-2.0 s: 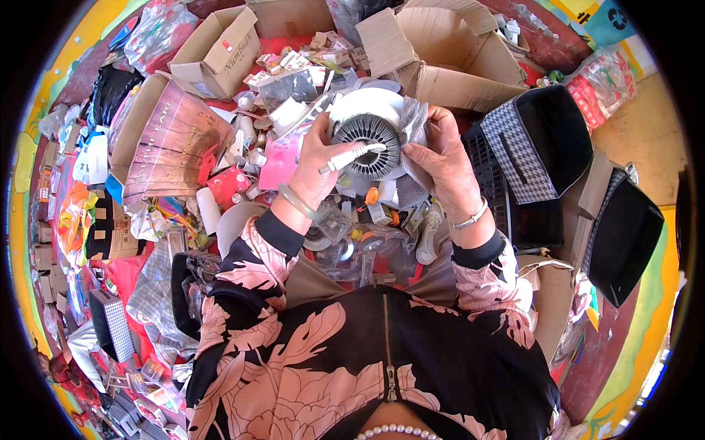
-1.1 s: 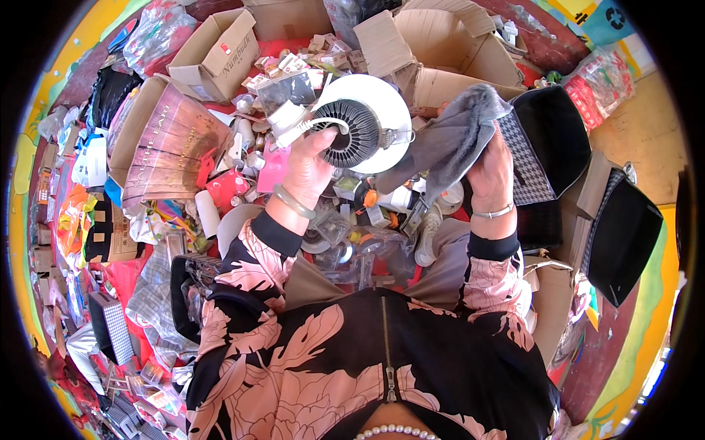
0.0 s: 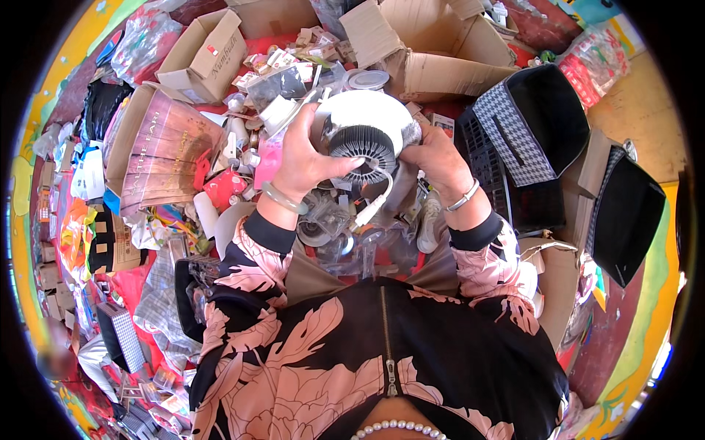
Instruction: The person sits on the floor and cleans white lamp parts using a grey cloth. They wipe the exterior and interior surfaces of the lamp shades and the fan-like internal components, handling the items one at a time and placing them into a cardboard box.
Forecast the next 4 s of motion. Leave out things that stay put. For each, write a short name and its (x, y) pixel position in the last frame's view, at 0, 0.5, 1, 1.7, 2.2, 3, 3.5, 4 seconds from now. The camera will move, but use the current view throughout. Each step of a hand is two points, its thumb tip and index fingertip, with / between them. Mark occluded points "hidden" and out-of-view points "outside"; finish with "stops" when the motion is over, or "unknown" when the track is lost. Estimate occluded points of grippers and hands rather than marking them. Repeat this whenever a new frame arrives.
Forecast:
left hand: (359, 160)/(338, 106) (296, 107)/(300, 97) (314, 108)/(318, 93) (309, 106)/(315, 97) (301, 105)/(313, 99) (322, 104)/(331, 94) (336, 115)/(346, 105) (328, 113)/(322, 95)
right hand: (399, 151)/(391, 134) (455, 110)/(452, 98) (384, 124)/(390, 110) (374, 114)/(379, 86) (344, 157)/(330, 142) (395, 123)/(386, 89) (390, 133)/(389, 105) (426, 119)/(422, 101)

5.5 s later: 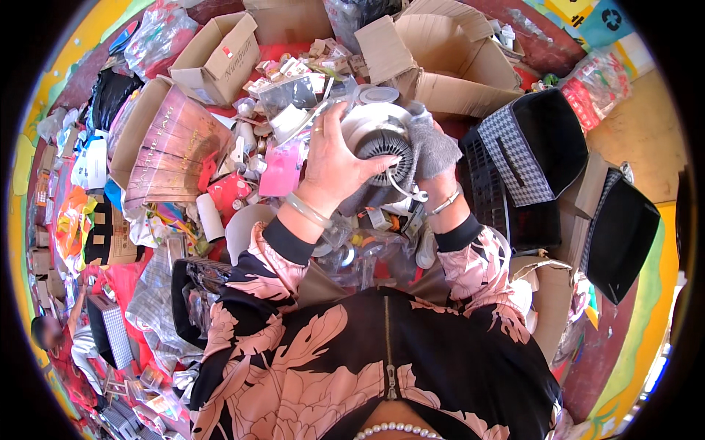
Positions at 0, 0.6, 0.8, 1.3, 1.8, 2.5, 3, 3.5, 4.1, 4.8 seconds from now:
left hand: (391, 160)/(345, 103) (388, 197)/(377, 142) (386, 206)/(379, 158) (383, 175)/(366, 133) (387, 180)/(367, 134) (368, 150)/(356, 118) (374, 165)/(373, 139) (373, 161)/(374, 140) (356, 140)/(351, 116) (376, 162)/(366, 123)
right hand: (415, 122)/(410, 114) (411, 159)/(406, 152) (394, 173)/(390, 164) (472, 135)/(453, 124) (405, 153)/(405, 133) (503, 120)/(498, 110) (422, 171)/(402, 143) (426, 160)/(416, 142) (420, 157)/(412, 132) (422, 154)/(432, 133)

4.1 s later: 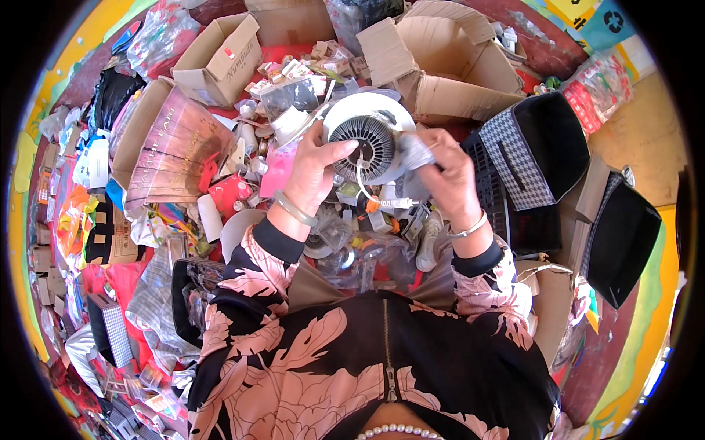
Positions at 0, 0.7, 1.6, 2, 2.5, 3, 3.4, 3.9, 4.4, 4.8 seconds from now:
left hand: (353, 144)/(349, 119) (373, 165)/(363, 126) (372, 164)/(356, 124) (386, 181)/(360, 137) (374, 166)/(353, 125) (381, 168)/(358, 128) (383, 176)/(353, 135) (368, 155)/(336, 119) (367, 155)/(351, 120) (359, 151)/(345, 119)
right hand: (417, 161)/(410, 135) (420, 157)/(430, 136) (445, 145)/(444, 131) (418, 158)/(418, 148) (463, 125)/(462, 121) (413, 150)/(423, 149) (419, 153)/(426, 146) (432, 160)/(438, 155) (415, 148)/(411, 132) (411, 151)/(403, 132)

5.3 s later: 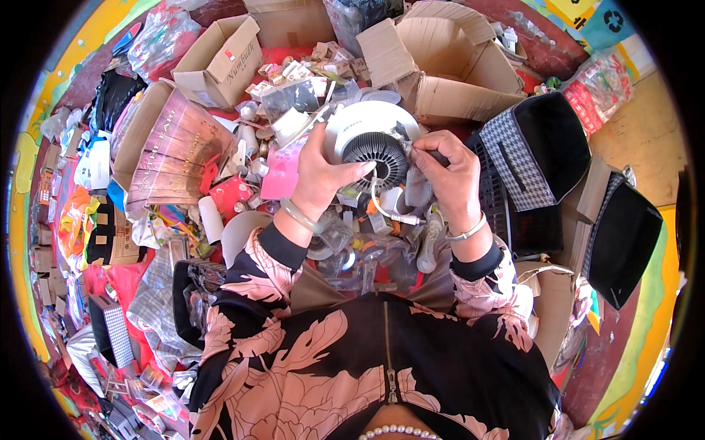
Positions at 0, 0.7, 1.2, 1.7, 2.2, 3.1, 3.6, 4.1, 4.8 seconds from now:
left hand: (371, 167)/(354, 123) (345, 142)/(329, 112) (379, 172)/(346, 132) (367, 164)/(331, 125) (373, 165)/(353, 127) (377, 171)/(346, 128) (377, 173)/(357, 133) (375, 173)/(352, 133) (373, 167)/(349, 129)
right hand: (415, 156)/(419, 148) (426, 154)/(426, 149) (413, 156)/(406, 147) (427, 168)/(419, 162) (413, 140)/(406, 126) (411, 148)/(417, 133) (411, 151)/(409, 138) (410, 158)/(403, 146) (411, 155)/(405, 146)

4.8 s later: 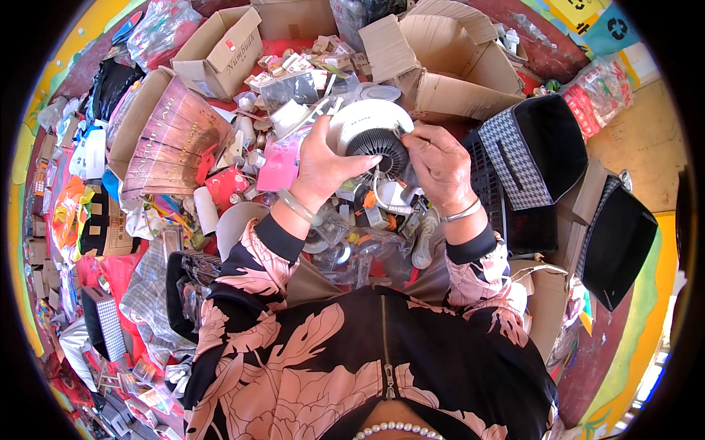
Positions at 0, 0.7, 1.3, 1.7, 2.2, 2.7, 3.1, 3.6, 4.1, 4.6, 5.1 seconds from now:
left hand: (374, 159)/(352, 121) (370, 161)/(343, 117) (373, 153)/(340, 111) (384, 163)/(356, 127) (384, 164)/(354, 129) (360, 152)/(345, 110) (372, 163)/(366, 120) (379, 207)/(378, 156) (380, 180)/(366, 134) (340, 122)/(351, 113) (334, 107)/(352, 116)
right hand: (413, 148)/(408, 139) (407, 149)/(402, 139) (413, 140)/(411, 130) (405, 148)/(401, 141) (400, 149)/(395, 145) (509, 126)/(506, 113) (435, 131)/(437, 102) (399, 164)/(394, 151) (419, 143)/(412, 132) (400, 147)/(392, 138) (451, 130)/(434, 122)

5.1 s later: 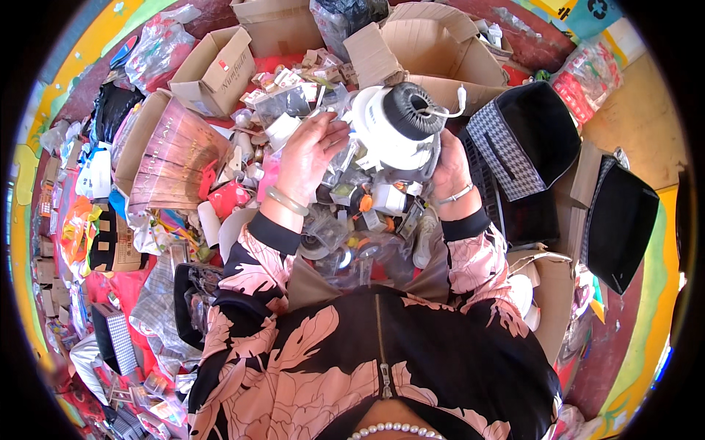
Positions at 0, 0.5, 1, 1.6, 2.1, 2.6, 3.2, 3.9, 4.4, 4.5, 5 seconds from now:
left hand: (314, 114)/(333, 121) (349, 129)/(370, 140) (309, 132)/(325, 122) (303, 122)/(317, 121) (297, 119)/(313, 116) (315, 127)/(323, 124) (313, 136)/(327, 130) (293, 123)/(309, 113) (295, 126)/(303, 116) (286, 124)/(300, 115) (285, 123)/(293, 116)
right hand: (431, 125)/(414, 120) (397, 136)/(385, 141) (478, 105)/(465, 94) (382, 164)/(372, 136) (450, 112)/(447, 100) (472, 107)/(457, 99) (404, 127)/(395, 110) (368, 143)/(361, 123) (379, 142)/(370, 130) (378, 142)/(372, 131) (377, 145)/(381, 143)

